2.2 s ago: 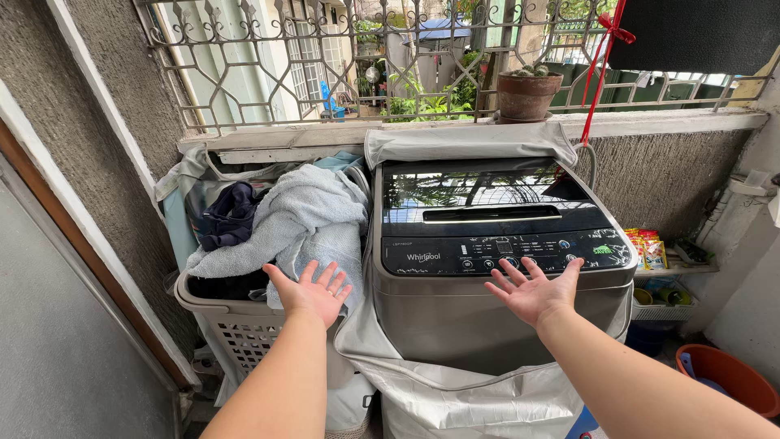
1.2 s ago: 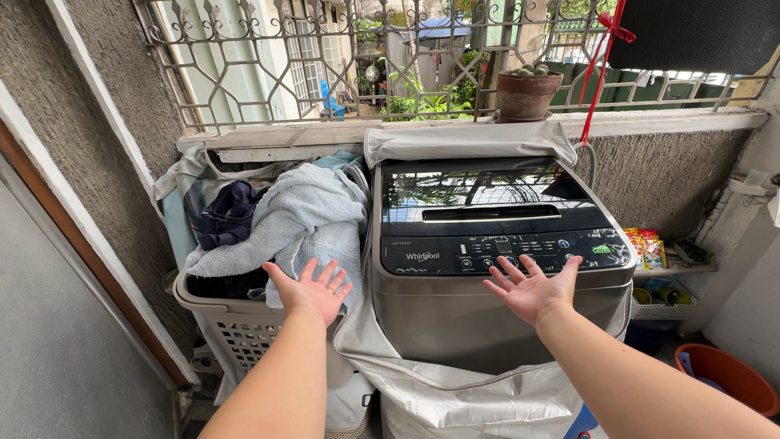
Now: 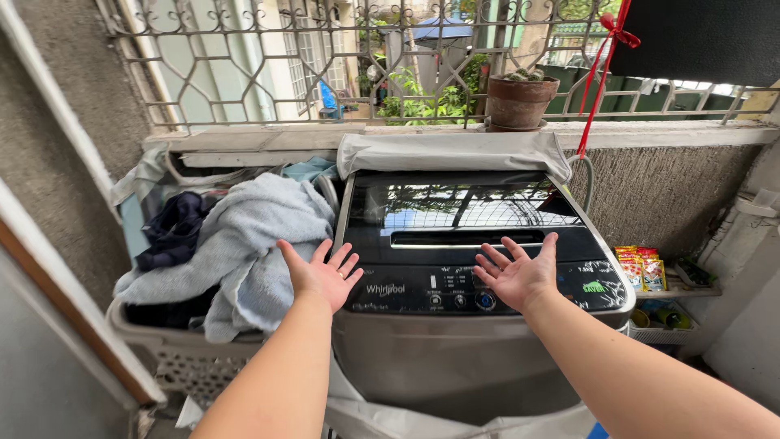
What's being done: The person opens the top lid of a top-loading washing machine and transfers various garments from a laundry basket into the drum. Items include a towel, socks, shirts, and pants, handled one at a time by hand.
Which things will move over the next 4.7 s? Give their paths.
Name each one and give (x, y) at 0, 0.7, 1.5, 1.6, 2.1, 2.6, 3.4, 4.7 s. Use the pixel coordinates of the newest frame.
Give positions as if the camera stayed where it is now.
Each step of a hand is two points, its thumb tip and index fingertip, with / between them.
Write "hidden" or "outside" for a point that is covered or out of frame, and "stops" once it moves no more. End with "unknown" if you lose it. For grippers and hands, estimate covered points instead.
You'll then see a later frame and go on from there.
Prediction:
black glass washing machine lid: (463, 216) (454, 212) (468, 195) (474, 191) (487, 162) (470, 136) (445, 106) (442, 113)
left hand: (278, 241)/(330, 241) (326, 194)/(365, 202) (450, 227)/(440, 198) (453, 231)/(452, 206) (441, 174)/(447, 161) (437, 125)/(439, 111) (405, 66)/(415, 56) (401, 58)/(406, 56)
right hand: (557, 236)/(502, 240) (447, 236)/(457, 243) (461, 252)/(463, 226) (466, 238)/(461, 215) (474, 176)/(472, 149) (454, 172)/(461, 128) (435, 107)/(446, 67) (435, 89)/(446, 55)

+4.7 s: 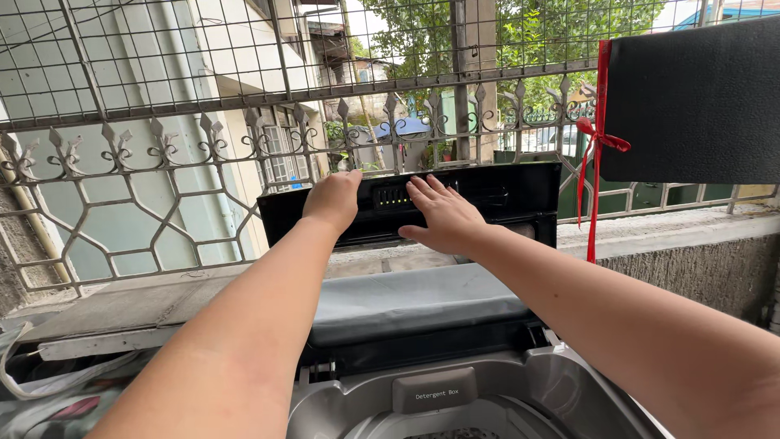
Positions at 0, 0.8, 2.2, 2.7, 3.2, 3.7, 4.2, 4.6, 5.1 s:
black glass washing machine lid: (417, 262) (428, 264) (432, 278) stops
navy blue garment: outside outside outside outside outside outside (264, 298) (440, 381) outside
left hand: (344, 190)/(354, 184) (352, 249)/(337, 207) outside/(78, 414) outside outside outside (232, 300)/(234, 292) (420, 378)/(424, 364) (439, 437)/(441, 421)
right hand: (401, 233)/(410, 181) (377, 265)/(385, 214) outside/(227, 389) outside/(221, 414) outside/(278, 412) (393, 428)/(390, 371) (435, 402)/(425, 370) (456, 358)/(431, 365) (453, 429)/(439, 410)

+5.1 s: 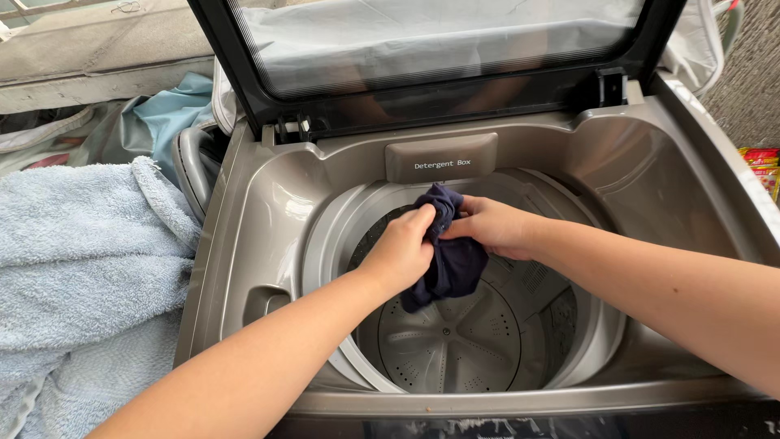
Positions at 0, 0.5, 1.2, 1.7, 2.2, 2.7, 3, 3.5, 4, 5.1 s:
navy blue garment: (446, 250) (432, 321) (432, 321) (432, 321) (432, 321) (432, 321) (432, 321) hidden hidden hidden
light blue towel: (85, 274) (85, 274) (85, 274) (85, 274) (85, 274) (85, 274) (112, 307) outside (54, 327) (190, 199)
left hand: (426, 239)/(430, 223) (420, 306)/(421, 232) (409, 265)/(377, 192) (321, 285)/(279, 200) (152, 349)/(90, 237) (24, 299)/outside outside outside outside (189, 259)/(86, 124)
right hand: (443, 232)/(432, 211) (478, 291)/(453, 229) (416, 285)/(405, 216) (316, 302)/(329, 203) (154, 372)/(190, 226) (68, 376)/(108, 246) (108, 343)/(149, 234) (42, 283)/(91, 151) outside/(113, 4) outside

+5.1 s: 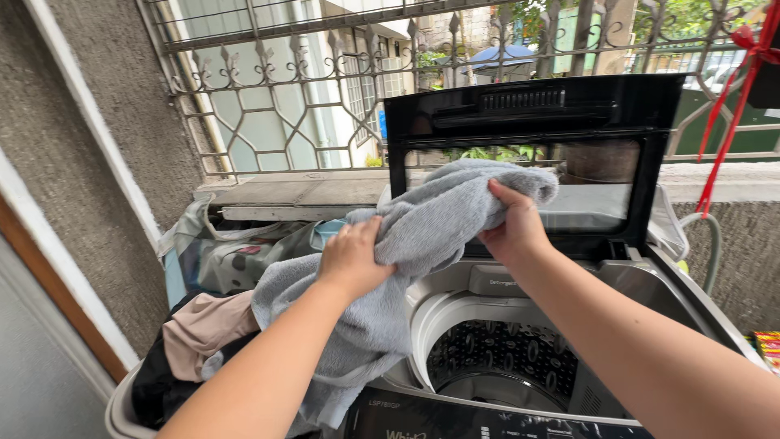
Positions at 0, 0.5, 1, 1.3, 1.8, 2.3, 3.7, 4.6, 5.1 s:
light blue towel: (396, 250) (425, 286) (454, 300) (459, 301) (484, 289) (512, 305) (580, 339) (534, 343) (535, 392)
left hand: (397, 271)/(377, 215) (459, 254)/(438, 211) (503, 225)/(496, 199) (486, 282)/(456, 206) (411, 295)/(409, 262) (463, 236)/(462, 208) (479, 385)/(463, 336) (482, 342)/(473, 322) (475, 348)/(473, 326)
right hand: (494, 181)/(487, 183) (546, 229)/(538, 236) (482, 270)/(514, 213) (531, 234)/(533, 219) (582, 232)/(584, 212) (592, 300)/(591, 267) (574, 292)/(576, 262) (550, 362)/(558, 342) (546, 355)/(547, 348)

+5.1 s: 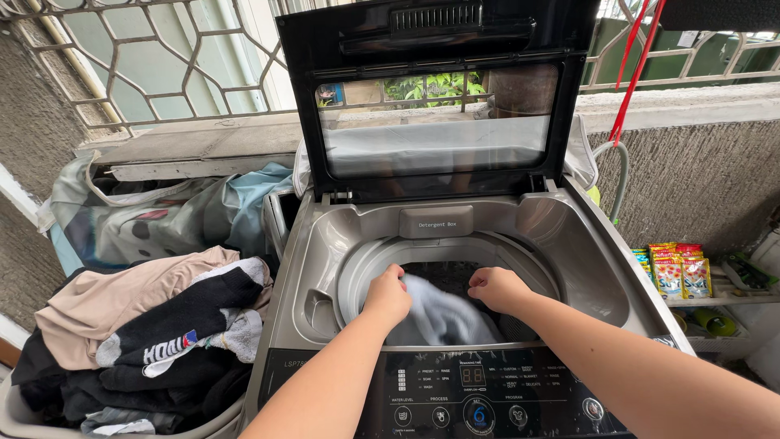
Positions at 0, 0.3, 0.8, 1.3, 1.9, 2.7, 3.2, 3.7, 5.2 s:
black sock with gray toe and logo: (183, 320) (183, 320) (183, 320) (183, 320) (212, 297) (212, 292) (265, 233) (349, 222) (377, 256)
left hand: (402, 295)/(401, 273) (396, 292)/(398, 266) (360, 246)/(344, 231) (276, 260)/(259, 244) (191, 321)/(179, 301) (178, 304)/(179, 298) (193, 222)/(193, 213) (319, 249)/(308, 224) (336, 297)/(334, 286)
right hand: (471, 293)/(473, 286) (448, 284)/(447, 271) (384, 226)/(379, 230) (322, 229)/(319, 232) (274, 275)/(273, 262) (252, 276)/(256, 265) (242, 279)/(254, 213) (346, 223)/(341, 207) (391, 263)/(384, 253)

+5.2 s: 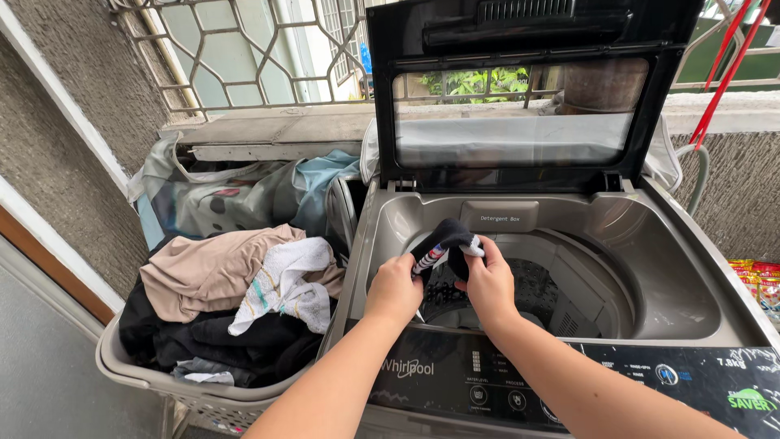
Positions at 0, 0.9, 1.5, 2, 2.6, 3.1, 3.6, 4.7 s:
black sock with gray toe and logo: (446, 244) (475, 239) hidden hidden hidden hidden hidden hidden
small white cloth with colored stripes: (288, 283) (288, 283) (288, 283) (288, 283) (302, 281) (311, 221) (384, 180) (500, 213)
left hand: (415, 277)/(413, 268) (431, 256)/(427, 253) (441, 261)/(431, 242) (396, 260)/(394, 242) (284, 305)/(259, 280) (289, 227)/(279, 218) (359, 189)/(348, 182) (478, 254)/(479, 226)
right hand: (472, 248)/(464, 239) (500, 250)/(497, 233) (475, 272)/(488, 232) (469, 279)/(475, 241) (464, 288)/(467, 257) (464, 286)/(466, 258) (455, 238)/(455, 225) (487, 234)/(501, 209)

